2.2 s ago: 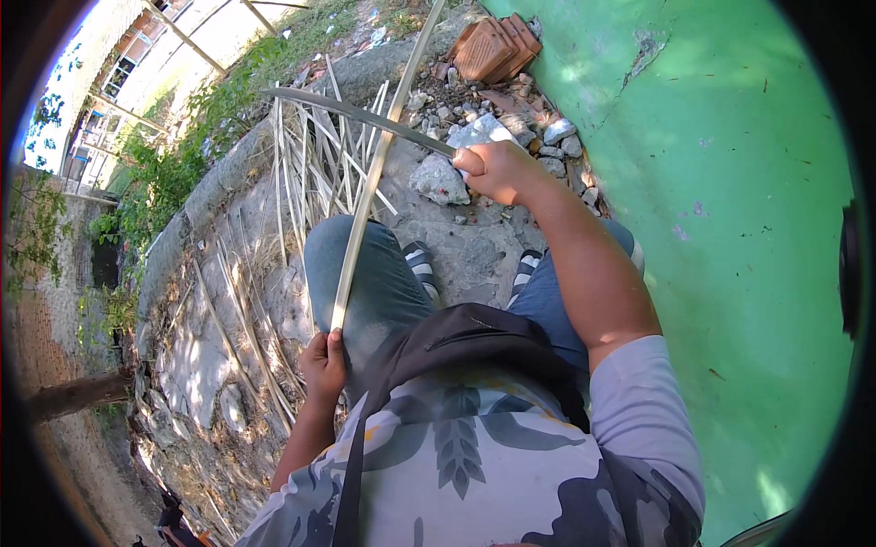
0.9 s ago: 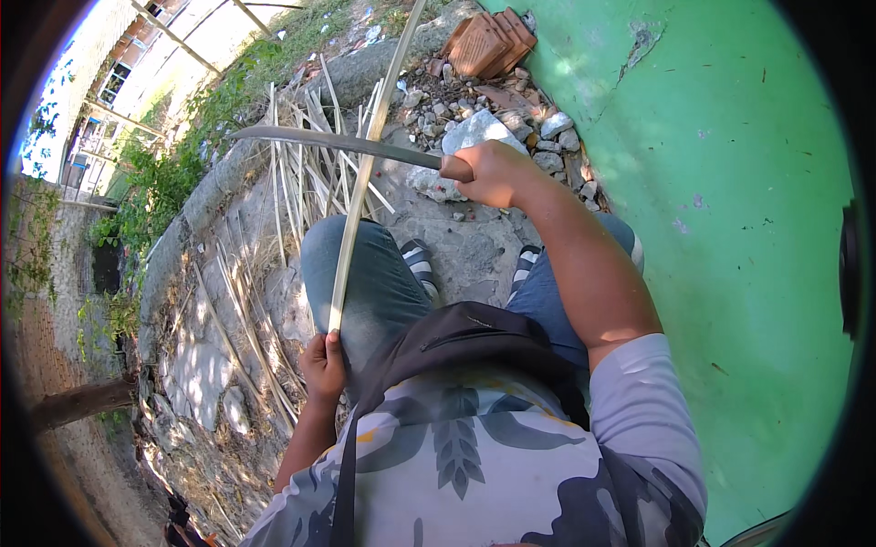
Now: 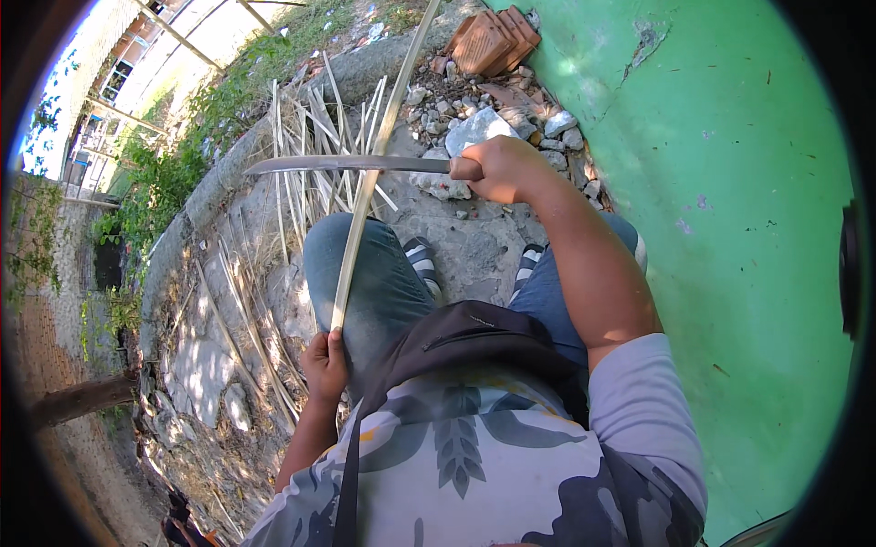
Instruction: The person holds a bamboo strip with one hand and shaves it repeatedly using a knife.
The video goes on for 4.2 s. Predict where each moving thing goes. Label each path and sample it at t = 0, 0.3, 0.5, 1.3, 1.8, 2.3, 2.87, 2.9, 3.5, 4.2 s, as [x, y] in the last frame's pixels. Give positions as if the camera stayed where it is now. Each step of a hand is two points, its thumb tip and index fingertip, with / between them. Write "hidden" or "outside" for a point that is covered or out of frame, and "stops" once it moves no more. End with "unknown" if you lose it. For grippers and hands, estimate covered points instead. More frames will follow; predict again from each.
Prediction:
long knife with wooden handle: [367, 163] [378, 130] [365, 151] [393, 117] [370, 145] [353, 203] [357, 146] [361, 160] [364, 126] [350, 182]
right hand: [473, 182]/[475, 175] [474, 177]/[477, 168] [469, 190]/[468, 180] [485, 167]/[478, 157] [473, 179]/[473, 169] [460, 198]/[461, 187] [463, 182]/[464, 170] [462, 185]/[462, 174] [463, 175]/[466, 164] [457, 193]/[460, 186]

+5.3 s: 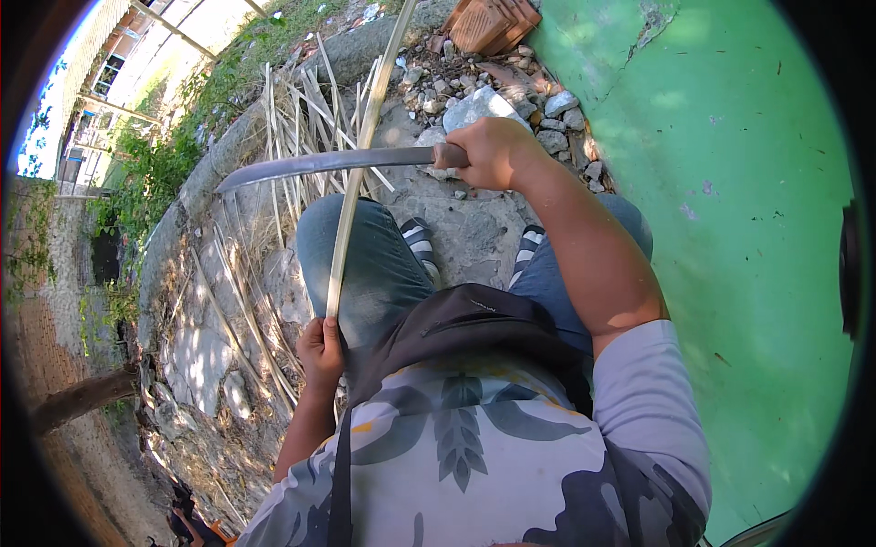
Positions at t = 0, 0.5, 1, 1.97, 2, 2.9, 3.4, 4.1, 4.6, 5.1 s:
long knife with wooden handle: [345, 160] [371, 113] [352, 142] [332, 144] [333, 170] [355, 104] [342, 195] [321, 228] [332, 200] [329, 221]
long pale bamboo strip: [363, 148] [378, 146] [372, 145] [370, 128] [370, 127] [383, 104] [380, 126] [356, 172] [358, 160] [365, 127]
right hand: [462, 168]/[460, 159] [466, 155]/[470, 148] [454, 158]/[461, 151] [451, 168]/[456, 158] [445, 179]/[450, 168] [461, 148]/[468, 134] [459, 191]/[465, 174] [415, 209]/[433, 181] [413, 192]/[438, 168] [409, 213]/[433, 186]

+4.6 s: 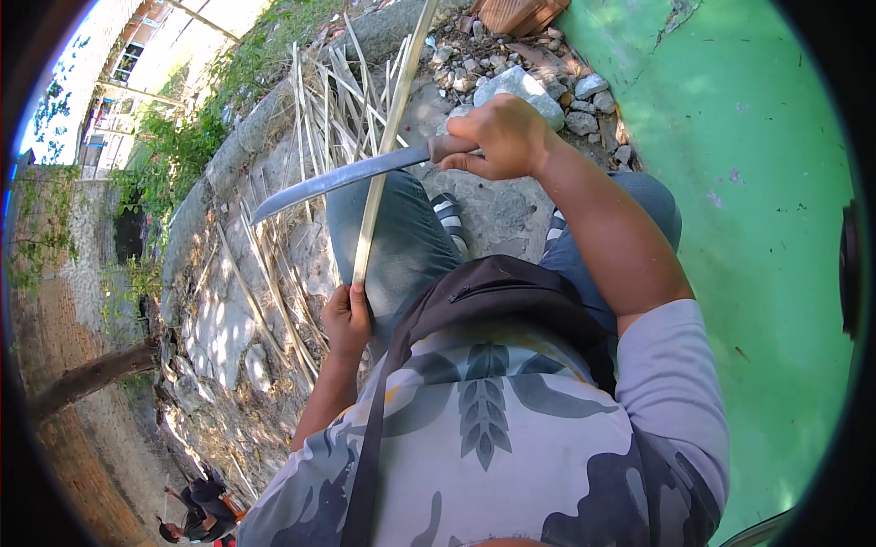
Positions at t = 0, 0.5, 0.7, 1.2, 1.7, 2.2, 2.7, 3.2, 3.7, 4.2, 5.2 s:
long knife with wooden handle: [364, 170] [361, 190] [382, 90] [368, 126] [358, 182] [362, 100] [395, 67] [384, 86] [370, 132] [365, 114] [400, 73]
long pale bamboo strip: [390, 134] [397, 101] [404, 99] [403, 102] [403, 99] [396, 97] [408, 94] [409, 93] [408, 94] [398, 94] [411, 95]
right hand: [446, 163]/[471, 141] [441, 184]/[466, 159] [459, 137]/[483, 126] [455, 147]/[480, 128] [447, 178]/[469, 152] [455, 141]/[478, 120] [469, 119]/[498, 114] [462, 129]/[494, 120] [456, 145]/[486, 128] [454, 145]/[486, 130] [464, 121]/[495, 116]

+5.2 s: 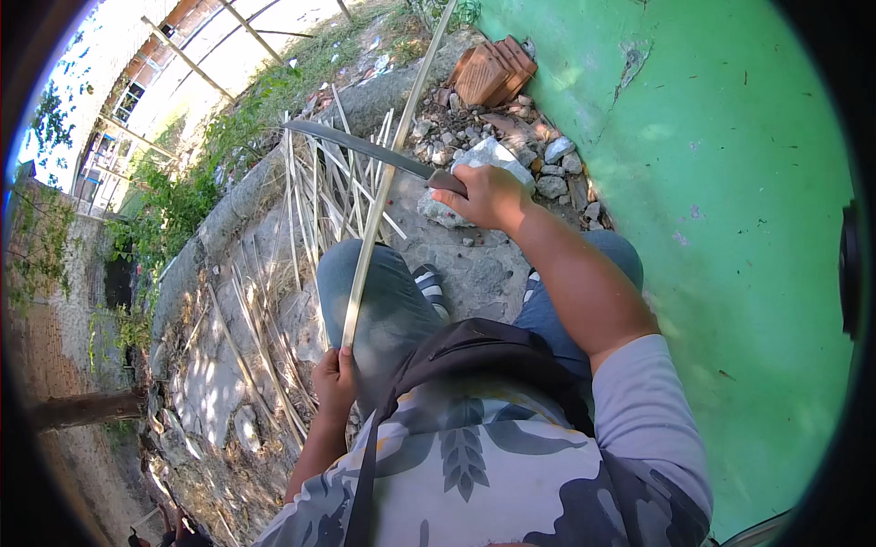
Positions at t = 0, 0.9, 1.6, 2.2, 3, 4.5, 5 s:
long knife with wooden handle: [379, 153] [354, 205] [356, 211] [357, 202] [356, 205] [374, 179] [364, 208]
right hand: [437, 196]/[465, 189] [431, 220]/[455, 203] [431, 221]/[457, 204] [435, 217]/[459, 201] [434, 224]/[457, 208] [442, 208]/[468, 197] [443, 223]/[465, 201]

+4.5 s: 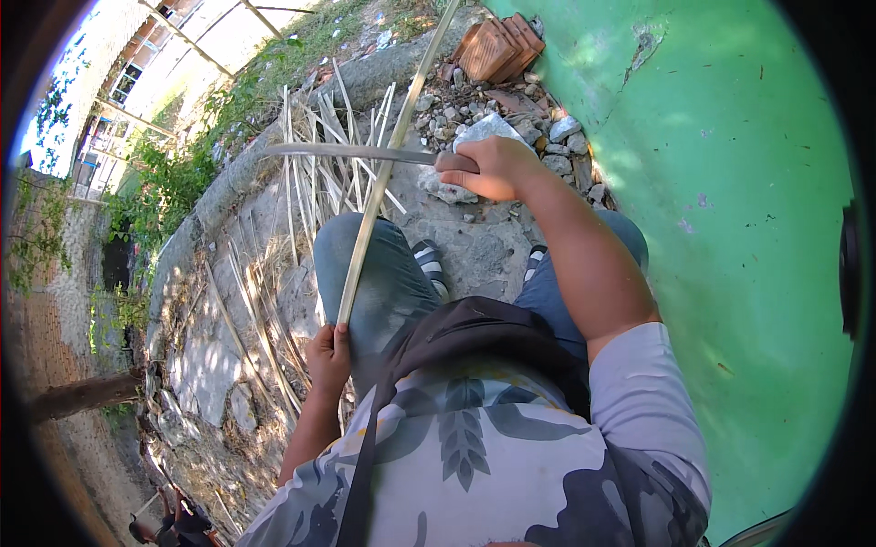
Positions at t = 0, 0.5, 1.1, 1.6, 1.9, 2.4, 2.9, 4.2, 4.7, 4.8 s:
long knife with wooden handle: [374, 153] [363, 183] [362, 200] [364, 168] [407, 99] [367, 160] [356, 213] [360, 190] [362, 212] [367, 171]
right hand: [443, 183]/[471, 174] [444, 199]/[467, 178] [448, 204]/[467, 183] [463, 192]/[468, 178] [481, 162]/[489, 152] [466, 185]/[471, 175] [458, 202]/[458, 191] [466, 194]/[468, 184] [461, 205]/[460, 192] [468, 192]/[468, 180]

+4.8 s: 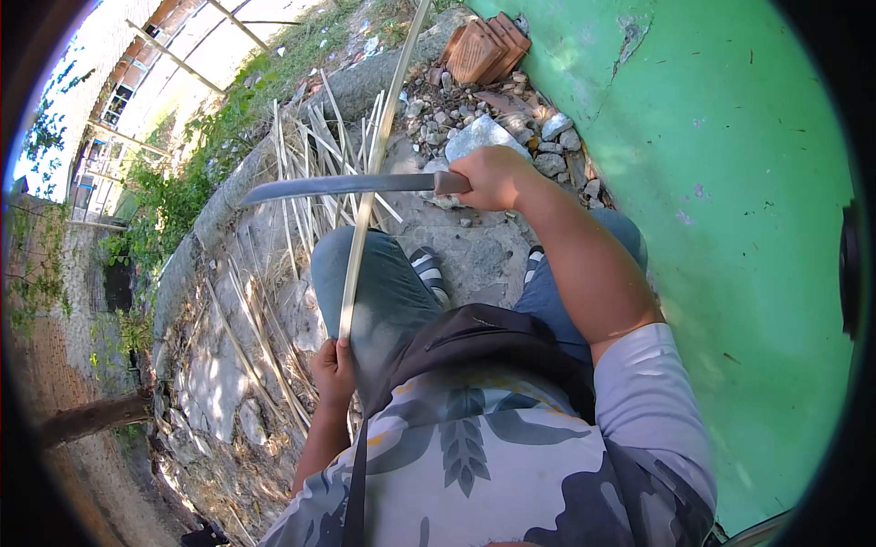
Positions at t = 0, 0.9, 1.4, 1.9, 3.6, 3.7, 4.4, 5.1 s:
long knife with wooden handle: [359, 183] [358, 169] [371, 137] [374, 140] [359, 154] [354, 162] [353, 204] [361, 196]
right hand: [461, 198]/[461, 186] [463, 191]/[465, 180] [465, 182]/[468, 173] [470, 183]/[471, 174] [459, 195]/[461, 184] [457, 200]/[458, 190] [457, 204]/[459, 193] [465, 201]/[462, 189]

